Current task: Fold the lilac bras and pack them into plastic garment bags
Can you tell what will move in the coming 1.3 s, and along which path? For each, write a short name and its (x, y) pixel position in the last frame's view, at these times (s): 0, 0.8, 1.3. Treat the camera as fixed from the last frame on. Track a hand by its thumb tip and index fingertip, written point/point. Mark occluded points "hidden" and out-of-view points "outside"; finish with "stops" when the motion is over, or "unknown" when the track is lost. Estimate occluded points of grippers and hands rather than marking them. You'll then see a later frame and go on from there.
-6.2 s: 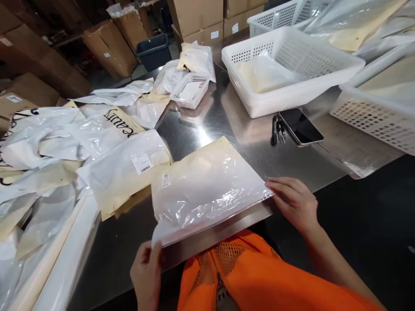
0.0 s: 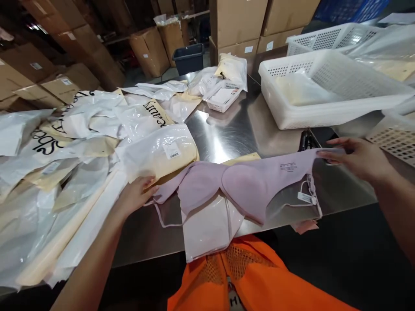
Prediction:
lilac bra: (224, 185) (229, 184) (212, 193)
right hand: (317, 156)/(327, 146) (367, 132)/(379, 127) (214, 197)/(208, 178)

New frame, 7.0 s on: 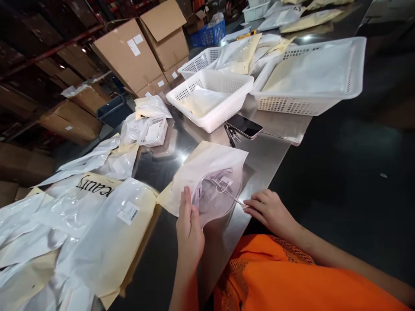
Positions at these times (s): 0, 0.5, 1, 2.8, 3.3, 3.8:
white and yellow plastic garment bag: (113, 238) (113, 238) (113, 238) (113, 238) (122, 224) (191, 220)
left hand: (192, 203)/(186, 188) (205, 224)/(203, 203) (202, 243)/(209, 256) unknown
right hand: (245, 208)/(245, 202) (212, 162)/(207, 170) (213, 235)/(226, 254) (214, 161)/(211, 150) (216, 195)/(214, 191) (212, 197)/(219, 172)

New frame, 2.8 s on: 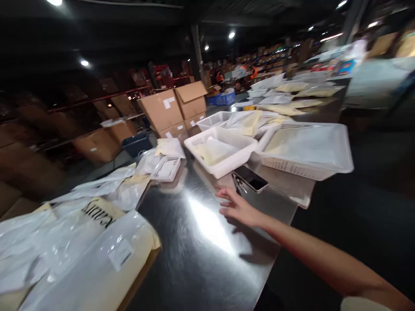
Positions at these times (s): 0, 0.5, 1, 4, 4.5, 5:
white and yellow plastic garment bag: (101, 268) (114, 265) (189, 277) (195, 247) (195, 254) (199, 260)
right hand: (221, 210)/(220, 198) (219, 250)/(217, 244) (214, 251)/(223, 222) (243, 238)/(246, 254) (223, 254)/(234, 251) (240, 235)/(250, 234)

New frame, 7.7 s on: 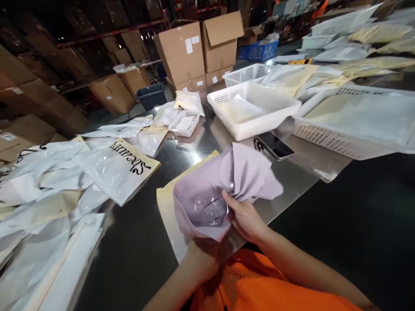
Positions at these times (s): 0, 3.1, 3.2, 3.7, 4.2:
lilac bra: (220, 190) (185, 222) (178, 225) (171, 222) (145, 241)
clear plastic cup insert: (209, 210) (254, 154) stops
right hand: (223, 193)/(215, 195) (238, 186)/(244, 185) (241, 175)/(247, 177) (246, 160)/(253, 155) (152, 214)/(151, 192)

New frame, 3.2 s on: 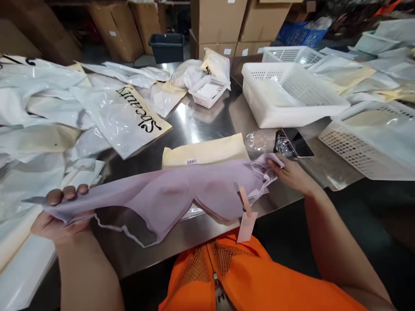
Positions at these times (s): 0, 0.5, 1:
lilac bra: (193, 192) (190, 188) (162, 199)
left hand: (51, 209)/(56, 204) (47, 210)/(58, 208) (65, 206)/(69, 211)
right hand: (266, 162)/(268, 165) (283, 147)/(289, 144) (186, 174)/(184, 150)

